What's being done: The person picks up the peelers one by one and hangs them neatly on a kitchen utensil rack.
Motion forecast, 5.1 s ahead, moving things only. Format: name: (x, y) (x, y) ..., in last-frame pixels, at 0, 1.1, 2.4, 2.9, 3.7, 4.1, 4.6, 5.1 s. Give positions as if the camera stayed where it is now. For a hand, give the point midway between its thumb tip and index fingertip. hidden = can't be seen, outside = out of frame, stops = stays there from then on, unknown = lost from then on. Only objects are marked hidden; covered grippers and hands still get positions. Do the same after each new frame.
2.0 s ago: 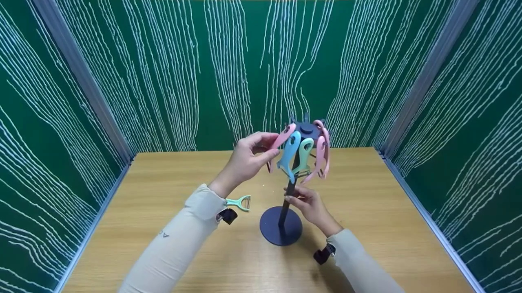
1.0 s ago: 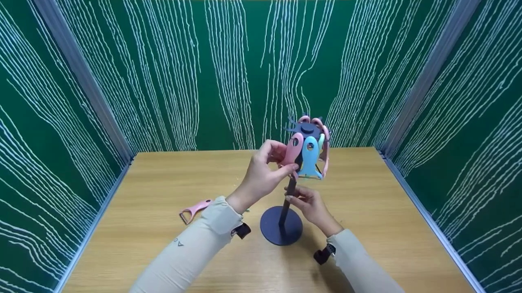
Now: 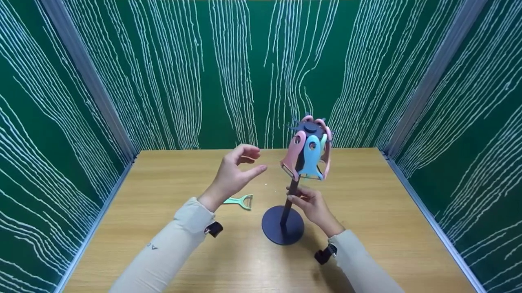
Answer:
left hand: (274, 158) (248, 179) (226, 188) (223, 190) (216, 196) (213, 199) (211, 205) (211, 199)

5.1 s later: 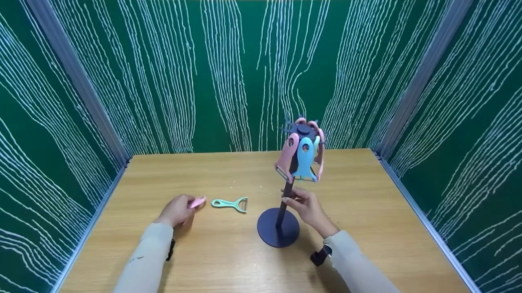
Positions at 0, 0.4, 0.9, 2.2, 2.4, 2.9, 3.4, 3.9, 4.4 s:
pink peeler: (195, 203) (199, 198) (205, 193) (222, 177) (226, 174) (234, 167) (239, 158) (246, 150) (253, 142)
left hand: (205, 203) (211, 197) (215, 191) (236, 176) (239, 173) (246, 166) (251, 157) (258, 150) (265, 142)

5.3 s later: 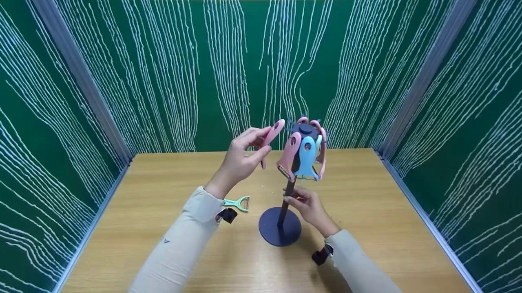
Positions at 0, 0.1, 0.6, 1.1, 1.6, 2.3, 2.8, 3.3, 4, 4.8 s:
pink peeler: (270, 137) (272, 137) (279, 141) (284, 150) stops
left hand: (282, 137) (284, 137) (291, 141) (297, 152) (297, 155) (276, 162) (261, 173) (252, 183) (243, 188) (238, 198)

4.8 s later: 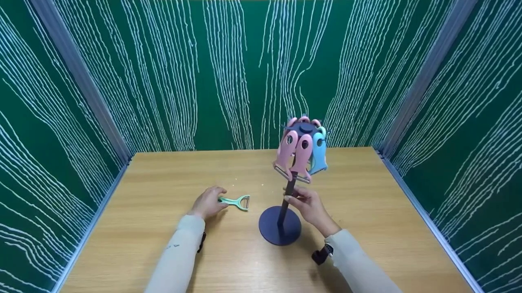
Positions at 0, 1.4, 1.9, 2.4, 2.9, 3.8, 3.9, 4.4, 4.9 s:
mint green peeler: (232, 202) (231, 202) (231, 198) (235, 193) (242, 182) (246, 165) (246, 162) (249, 153) (254, 143)
left hand: (238, 197) (234, 206) (241, 198) (246, 189) (254, 176) (262, 156) (262, 153) (265, 145) (271, 134)

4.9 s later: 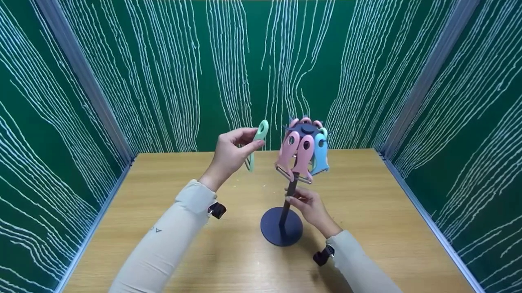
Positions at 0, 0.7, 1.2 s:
mint green peeler: (256, 142) (270, 139) (277, 141)
left hand: (273, 135) (289, 134) (292, 138)

